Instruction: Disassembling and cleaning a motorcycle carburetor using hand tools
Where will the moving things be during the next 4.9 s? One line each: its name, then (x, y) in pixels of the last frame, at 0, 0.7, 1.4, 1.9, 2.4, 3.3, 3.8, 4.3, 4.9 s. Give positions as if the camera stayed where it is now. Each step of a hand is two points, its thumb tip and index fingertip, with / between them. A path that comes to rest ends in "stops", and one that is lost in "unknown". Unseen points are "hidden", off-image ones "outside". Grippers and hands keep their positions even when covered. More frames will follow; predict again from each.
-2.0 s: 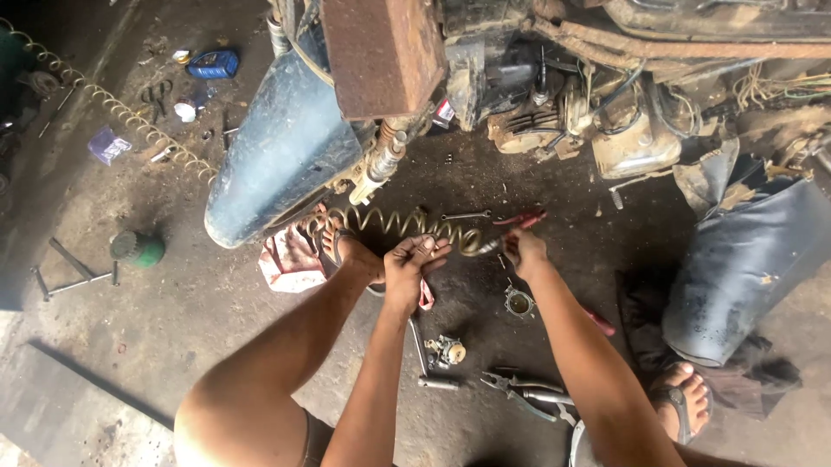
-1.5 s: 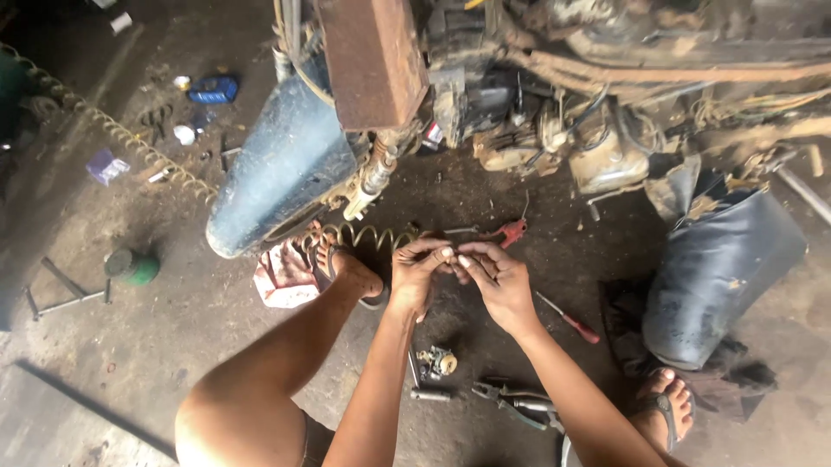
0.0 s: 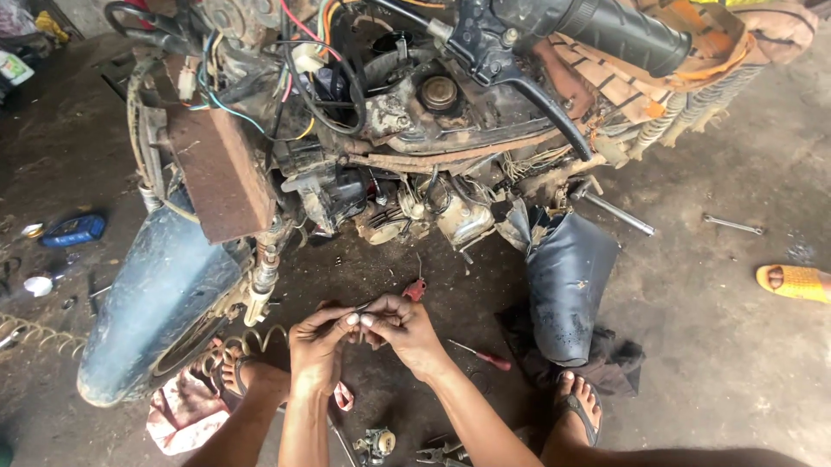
left hand: (355, 320)/(352, 309) (350, 321)/(346, 310) (351, 321)/(348, 312) (347, 320)/(342, 313) (348, 321)/(344, 313) (337, 311)/(333, 299) (349, 313)/(342, 303) (349, 314)/(340, 304) (351, 307)/(339, 300)

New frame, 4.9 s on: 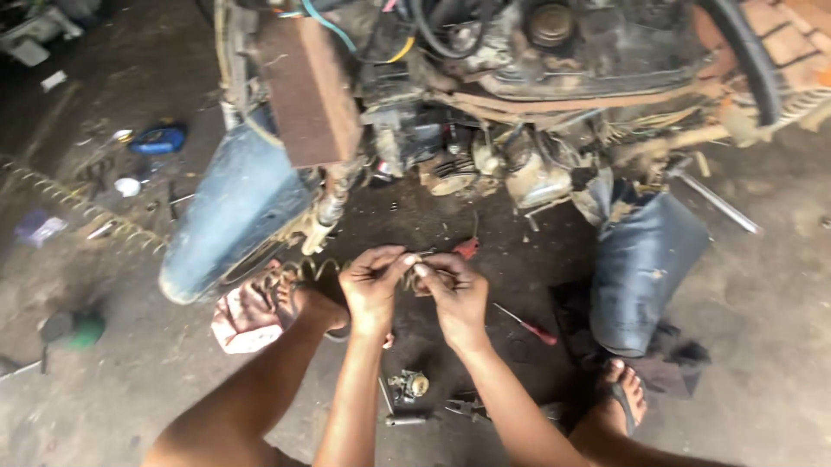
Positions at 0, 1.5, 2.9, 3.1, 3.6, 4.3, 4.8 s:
metal carburetor body with cream float: (410, 385) (416, 382) (446, 328) (458, 332) (449, 331) (480, 350) (479, 349)
brass jet tube: (415, 263) (510, 261) hidden hidden hidden (488, 340) (484, 342)
left hand: (413, 257)/(402, 248) (416, 416)/(412, 362) (471, 351)/(447, 331) (481, 351)/(463, 337) (466, 350)/(460, 331) (503, 365)/(472, 345) (499, 365)/(472, 347)
right hand: (418, 267)/(421, 261) (512, 241)/(507, 246) (516, 337)/(509, 329) (526, 349)/(525, 345) (511, 332)/(514, 331) (490, 340)/(488, 333) (487, 340)/(487, 337)

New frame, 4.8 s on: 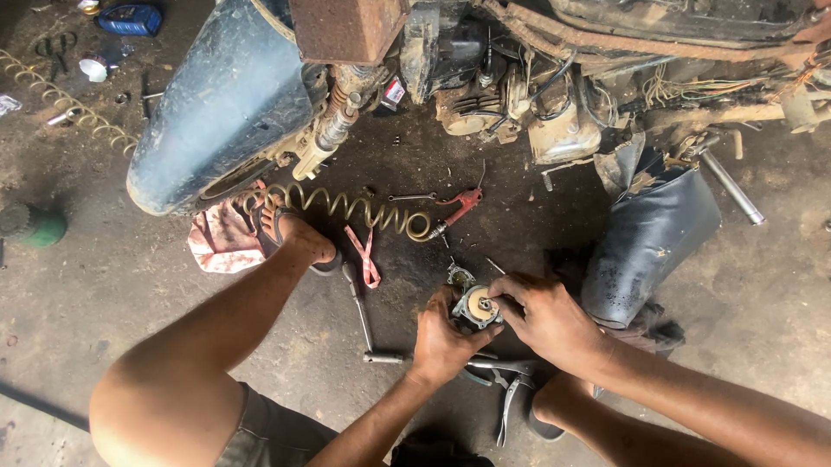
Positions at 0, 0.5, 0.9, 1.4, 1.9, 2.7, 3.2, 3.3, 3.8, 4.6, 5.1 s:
metal carburetor body with cream float: (479, 307) (481, 309) (481, 310) (481, 311) (480, 312) (482, 314) (478, 310) (473, 305) (398, 252) (387, 279) (403, 303)
combination pliers with green-grey handles: (480, 375) (480, 375) (480, 375) (480, 375) (480, 375) (480, 375) (480, 375) (480, 375) (480, 375) (436, 368) (396, 386)
left hand: (498, 326)/(471, 304) (501, 330)/(470, 303) (505, 333)/(479, 302) (508, 333)/(477, 296) (506, 334)/(480, 304) (509, 337)/(476, 304) (503, 332)/(474, 296) (491, 327)/(464, 303) (418, 276)/(390, 254) (414, 312)/(369, 258) (418, 347)/(393, 278)
right hand: (493, 301)/(493, 297) (485, 315)/(490, 300) (494, 315)/(489, 303) (516, 307)/(491, 282) (488, 314)/(488, 289) (508, 315)/(492, 288) (496, 306)/(492, 298) (495, 304)/(486, 289) (477, 275)/(489, 286) (446, 380)/(461, 370) (505, 373)/(489, 366)

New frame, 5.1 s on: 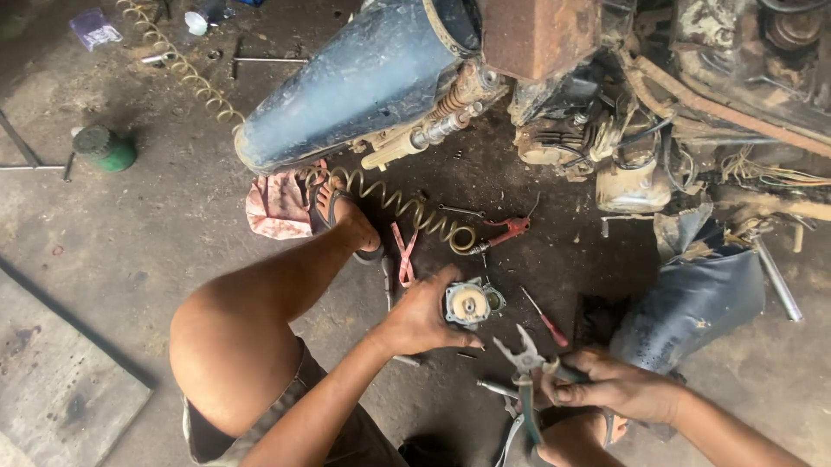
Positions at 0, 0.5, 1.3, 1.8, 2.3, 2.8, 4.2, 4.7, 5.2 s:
metal carburetor body with cream float: (469, 305) (478, 337) (491, 312) (496, 307) (479, 319) (472, 317) (471, 319) (474, 317) (469, 321)
combination pliers with green-grey handles: (528, 368) (520, 370) (518, 355) (524, 353) (509, 363) (509, 367) (513, 361) (518, 363) (509, 364)
left hand: (476, 350)/(463, 280) (478, 386)/(491, 315) (504, 349)/(487, 304) (473, 311)/(486, 308) (440, 266)/(451, 275) (441, 297)/(466, 270) (446, 294)/(475, 280) (456, 296)/(482, 283) (449, 303)/(476, 303)
right hand: (554, 396)/(534, 386) (541, 389)/(521, 380) (533, 375)/(516, 395) (539, 377)/(523, 408) (526, 387)/(516, 410) (525, 388)/(518, 417) (525, 386)/(516, 409) (527, 389)/(514, 413) (519, 389)/(509, 406)

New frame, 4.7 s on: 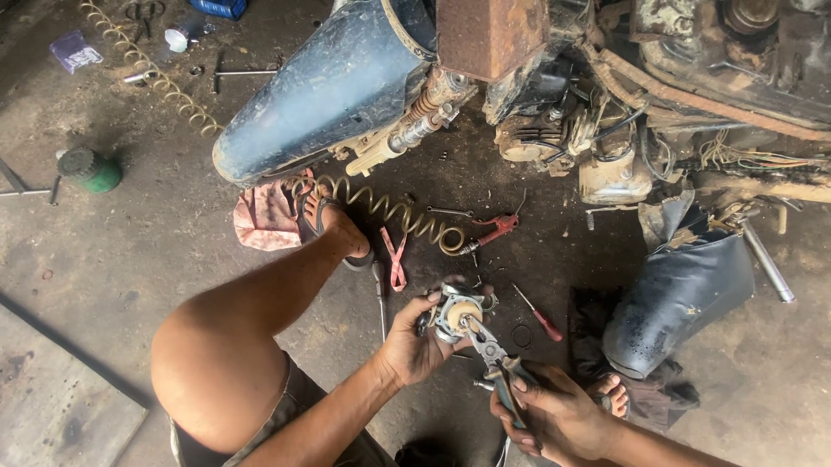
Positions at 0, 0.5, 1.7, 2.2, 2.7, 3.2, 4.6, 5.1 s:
combination pliers with green-grey handles: (495, 358) (478, 345) (481, 353) (472, 351) (498, 320) (489, 323) (474, 333) (495, 333)
left hand: (439, 295)/(465, 281) (434, 303)/(462, 302) (448, 281)/(458, 299) (433, 297)/(457, 302) (451, 293)/(465, 300) (454, 296)/(469, 305) (440, 294)/(461, 297) (456, 294)/(464, 304)
right hand: (514, 384)/(503, 408) (504, 385)/(496, 401) (502, 389)/(496, 409) (501, 386)/(494, 412) (512, 378)/(517, 396) (514, 381)/(526, 399) (497, 380)/(494, 408) (510, 385)/(499, 394)

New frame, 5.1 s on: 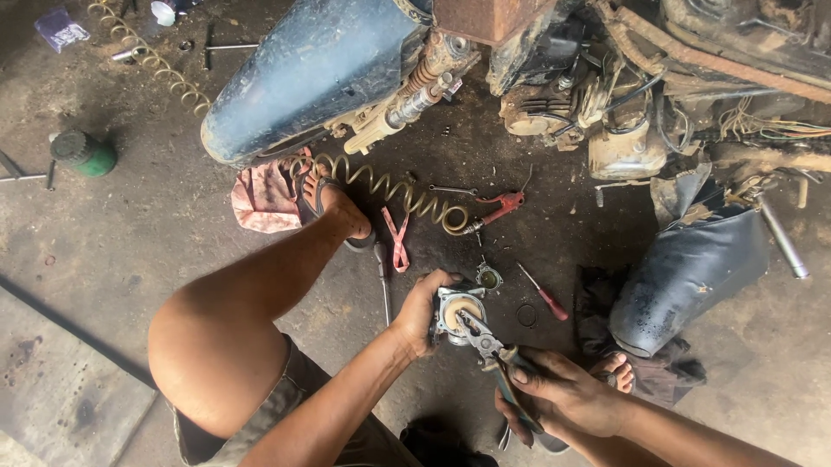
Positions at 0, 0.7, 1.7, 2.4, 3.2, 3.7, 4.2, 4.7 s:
metal carburetor body with cream float: (460, 314) (467, 327) (466, 324) (468, 336) (424, 267) (431, 274) (425, 273) (424, 275)
combination pliers with green-grey handles: (492, 350) (492, 362) (490, 353) (491, 360) (481, 363) (461, 389) stops
small brass jet: hidden hidden hidden hidden (481, 322) (476, 319) (452, 259) (435, 268)
left hand: (457, 279)/(466, 289) (469, 286)/(459, 288) (463, 284)/(468, 289) (473, 296)/(475, 308) (413, 243)/(423, 244) (421, 253)/(432, 255) (410, 250)/(418, 256) (407, 249)/(411, 260)
right hand: (514, 373)/(502, 381) (489, 394)/(505, 424) (494, 388)/(497, 417) (489, 408)/(513, 420) (466, 379)/(475, 379) (471, 319)/(477, 320) (452, 261)/(450, 250) (440, 276)/(433, 272)

